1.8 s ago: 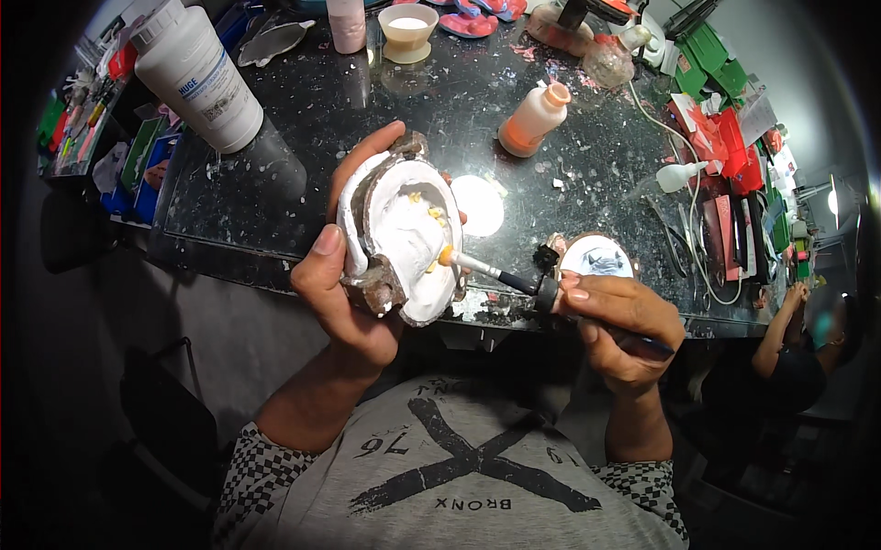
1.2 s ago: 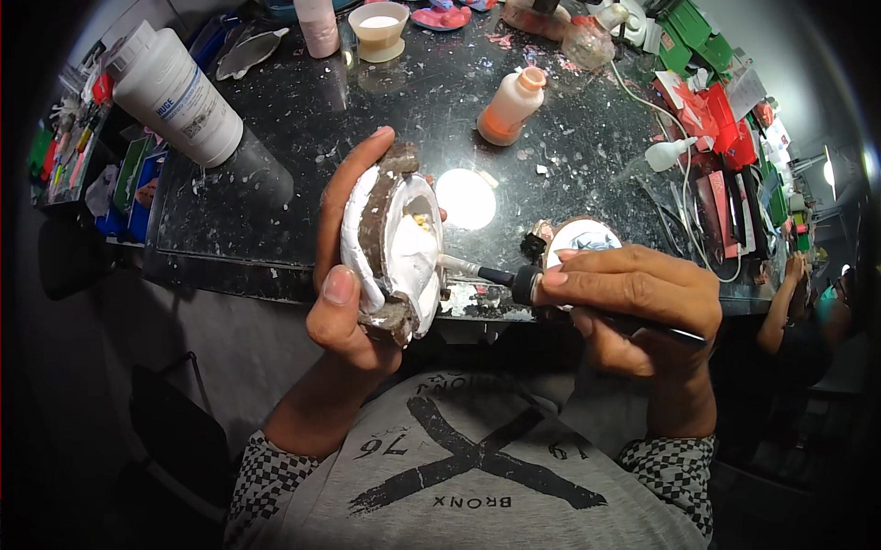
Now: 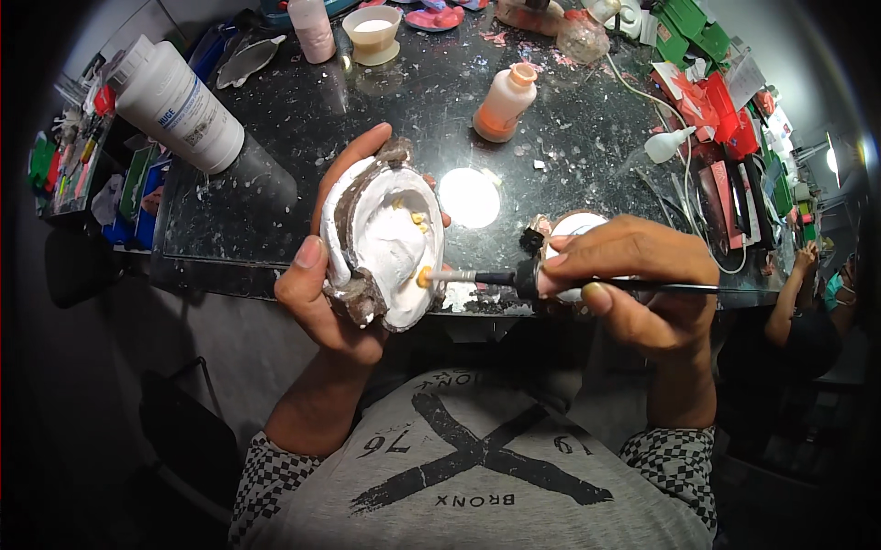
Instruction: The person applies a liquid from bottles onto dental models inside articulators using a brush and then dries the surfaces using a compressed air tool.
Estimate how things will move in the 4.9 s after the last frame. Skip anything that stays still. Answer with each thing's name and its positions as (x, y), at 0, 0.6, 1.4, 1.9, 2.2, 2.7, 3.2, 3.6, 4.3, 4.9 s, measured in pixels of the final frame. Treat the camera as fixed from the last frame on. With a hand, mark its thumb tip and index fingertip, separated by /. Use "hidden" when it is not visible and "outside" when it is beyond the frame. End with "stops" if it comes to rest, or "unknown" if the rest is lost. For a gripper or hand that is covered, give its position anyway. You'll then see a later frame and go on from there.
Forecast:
metal dental flask with white plaster mold and yellow teeth: (385, 241) (393, 235) (397, 216) (405, 218) (389, 213) (393, 212) (403, 219) (408, 217) (387, 220) (367, 210)
black-handled brush with bottle cap collar: (551, 282) (565, 256) (559, 230) (532, 230) (523, 208) (536, 245) (543, 254) (533, 267) (542, 252) (584, 217)
left hand: (306, 234)/(374, 138) (299, 203)/(395, 143) (296, 159)/(418, 151) (317, 146)/(431, 150) (316, 144)/(417, 152) (310, 145)/(427, 156) (349, 168)/(427, 161) (357, 172)/(421, 154) (290, 172)/(407, 145) (250, 222)/(385, 125)
right hand: (578, 300)/(558, 273) (594, 271)/(581, 240) (592, 248)/(565, 220) (569, 237)/(543, 221) (566, 210)/(523, 204) (568, 244)/(529, 235) (570, 275)/(535, 249) (561, 292)/(527, 261) (568, 274)/(536, 245) (640, 272)/(611, 215)

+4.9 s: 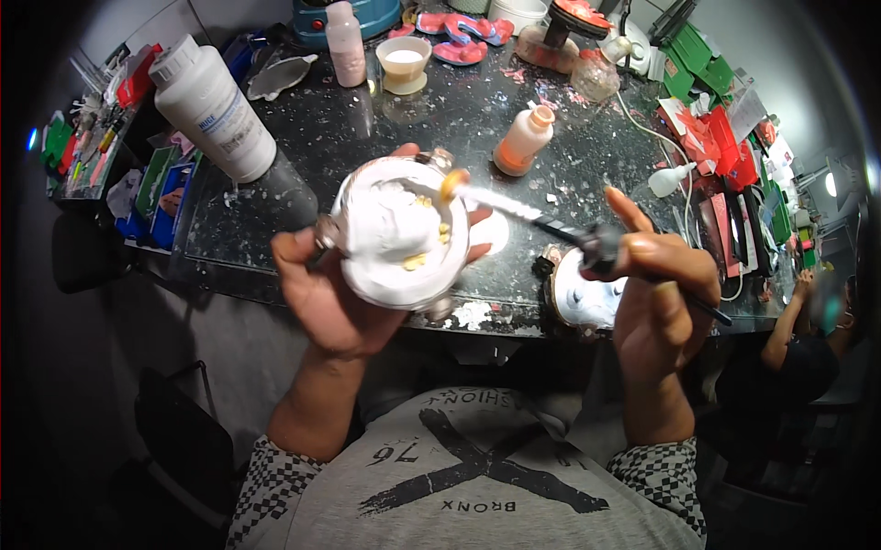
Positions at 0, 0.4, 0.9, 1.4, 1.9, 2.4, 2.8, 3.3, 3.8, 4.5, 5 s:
metal dental flask with white plaster mold and yellow teeth: (401, 231) (453, 263) (445, 257) (408, 247) (426, 272) (434, 290) (434, 289) (433, 288) (425, 284) (411, 291) (414, 294)
black-handled brush with bottle cap collar: (595, 247) (524, 155) (524, 267) (536, 305) (523, 266) (546, 317) (548, 322) (551, 305) (555, 299) (564, 297) (562, 308)
left hand: (293, 232)/(417, 153) (284, 262)/(408, 163) (348, 224)/(435, 168) (303, 237)/(382, 164) (317, 240)/(417, 188) (345, 259)/(434, 206) (333, 254)/(436, 209) (341, 253)/(437, 208) (318, 252)/(420, 204) (293, 307)/(391, 212) (287, 300)/(389, 216)
right hand: (641, 294)/(618, 246) (584, 237)/(550, 159) (552, 294)/(531, 268) (567, 327)/(552, 309) (548, 279)/(522, 263) (549, 338)/(546, 317) (548, 330)/(543, 326) (561, 326)/(545, 307) (575, 315)/(550, 314) (588, 320)/(567, 292) (600, 334)/(569, 318)

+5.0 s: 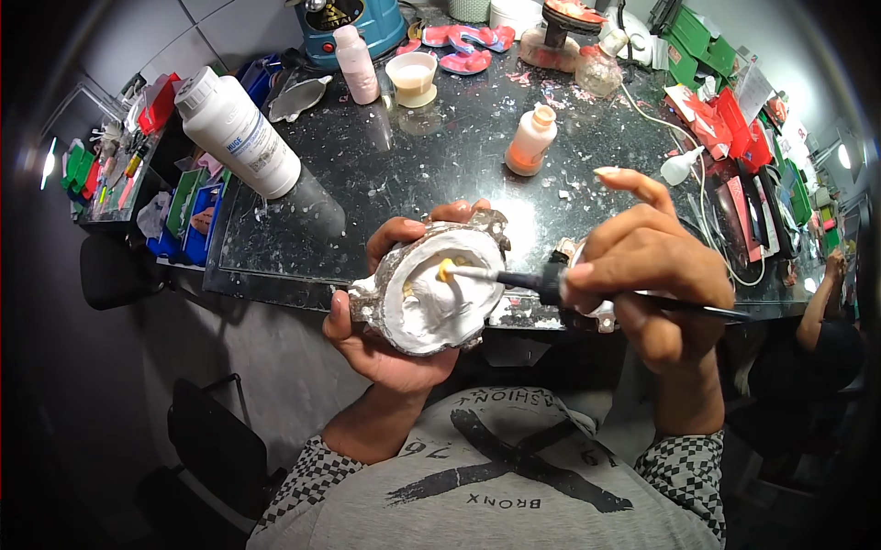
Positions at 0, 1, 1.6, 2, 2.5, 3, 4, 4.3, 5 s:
metal dental flask with white plaster mold and yellow teeth: (436, 287) (425, 271) (420, 283) (416, 286) (409, 277) (428, 285) (421, 273) (421, 278) (439, 282)
black-handled brush with bottle cap collar: (571, 289) (473, 333) (553, 356) (549, 331) (561, 303) (518, 321) (574, 211) (538, 289) (545, 279)
left hand: (319, 296)/(410, 217) (329, 258)/(403, 185) (297, 288)/(381, 195) (299, 298)/(362, 198) (295, 306)/(362, 186) (311, 289)/(412, 190) (320, 283)/(384, 195) (330, 286)/(382, 200) (362, 290)/(406, 208)
right hand: (609, 312)/(578, 298) (496, 342)/(468, 334) (605, 429)/(539, 340) (640, 457)/(570, 334) (588, 323)/(569, 311) (547, 340)/(512, 313) (653, 232)/(607, 203) (587, 274)/(557, 273) (542, 313)/(544, 272)

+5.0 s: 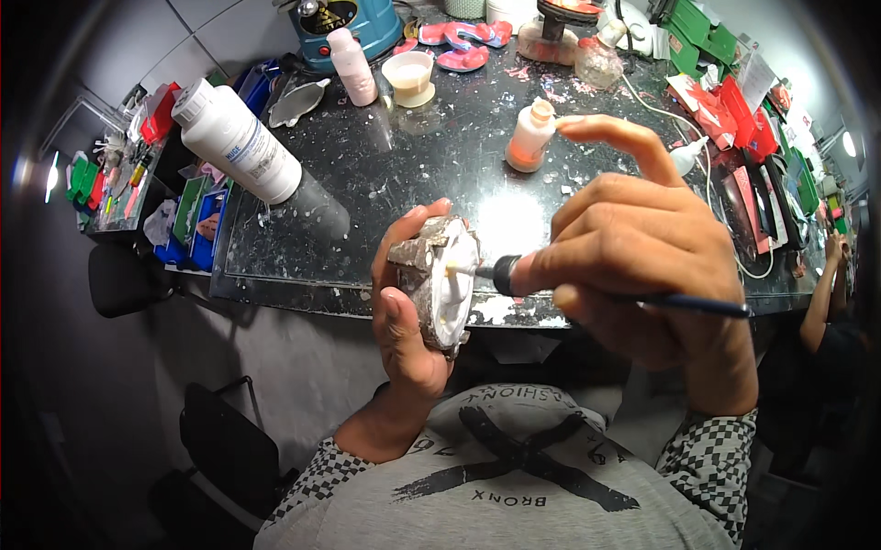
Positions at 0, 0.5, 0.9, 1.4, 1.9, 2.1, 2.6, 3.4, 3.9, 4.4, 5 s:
metal dental flask with white plaster mold and yellow teeth: (440, 283) (433, 278) (445, 268) (447, 267) (457, 275) (459, 275) (452, 276) (453, 266) (472, 274) (477, 392) (484, 380)
black-handled brush with bottle cap collar: (544, 280) (555, 234) (523, 256) (505, 270) (514, 268) (510, 261) (529, 233) (565, 16) (548, 88) (550, 100) (550, 100)
left hand: (362, 294)/(406, 209) (353, 272)/(404, 200) (363, 242)/(431, 199) (371, 238)/(439, 200) (380, 231)/(463, 204) (387, 228)/(468, 204) (394, 223)/(471, 197) (391, 220)/(488, 198) (405, 229)/(504, 192) (442, 333)/(533, 334) (443, 334)/(508, 345)
right hand: (539, 316)/(544, 272) (561, 240)/(549, 236) (522, 263)/(521, 257) (506, 266)/(507, 263) (517, 264)/(513, 262) (503, 265)/(503, 260) (547, 257)/(526, 220) outside (533, 68)/(552, 68) (733, 349)/(739, 347) (750, 315)/(745, 298)

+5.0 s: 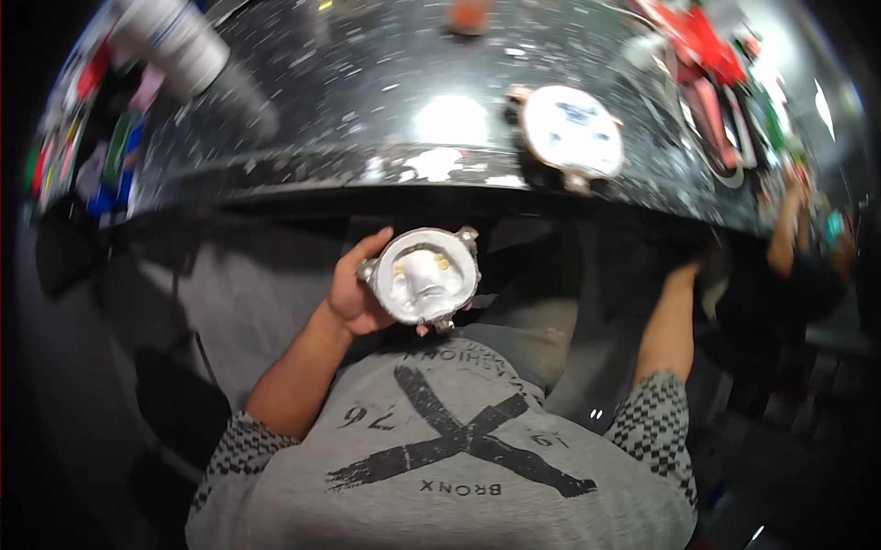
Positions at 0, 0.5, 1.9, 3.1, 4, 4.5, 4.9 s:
metal dental flask with white plaster mold and yellow teeth: (425, 276) (366, 278) (306, 290) (310, 285) stops
metal compressed air gun: hidden (724, 335) (401, 296) (395, 308) (405, 302) (397, 300) (392, 290)
left hand: (375, 222)/(451, 236) (306, 239)/(377, 247) (254, 257)/(322, 263) (250, 255)/(325, 252) (249, 255)/(326, 250) (251, 251)/(328, 246) (253, 249)/(334, 250)
right hand: (711, 240)/(705, 223) (746, 339)/(747, 306) (387, 322)/(400, 297) (381, 333)/(394, 306) (401, 337)/(401, 305) (380, 332)/(396, 303) (374, 317)/(395, 288)

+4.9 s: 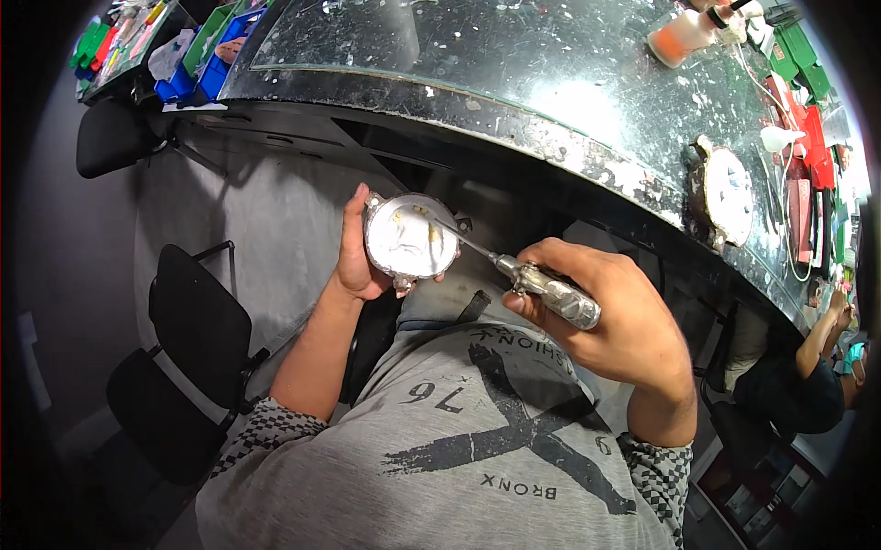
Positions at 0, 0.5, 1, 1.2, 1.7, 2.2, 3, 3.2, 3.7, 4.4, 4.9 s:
metal dental flask with white plaster mold and yellow teeth: (413, 238) (415, 239) (419, 242) (420, 242) (422, 245) (428, 248) (430, 245) (427, 244) (429, 243) (433, 240) (434, 236)
metal compressed air gun: (537, 283) (537, 291) (524, 284) (526, 284) (524, 290) (521, 289) (532, 302) (525, 300) (508, 299) (499, 297) (502, 291)
left hand: (352, 183)/(443, 213) (353, 184)/(445, 212) (359, 185)/(452, 216) (361, 185)/(454, 216) (364, 185)/(457, 214) (375, 183)/(468, 222) (386, 196)/(452, 224) (384, 200)/(450, 222) (374, 188)/(457, 216) (375, 184)/(464, 208) (371, 193)/(455, 203)
right hand: (514, 306)/(534, 281) (516, 315)/(531, 282) (507, 308)/(519, 273) (509, 307)/(524, 278) (500, 321)/(514, 282) (500, 318)/(515, 279) (509, 329)/(530, 302) (504, 327)/(527, 303) (488, 331)/(501, 297) (483, 316)/(497, 283) (481, 320)/(492, 281)

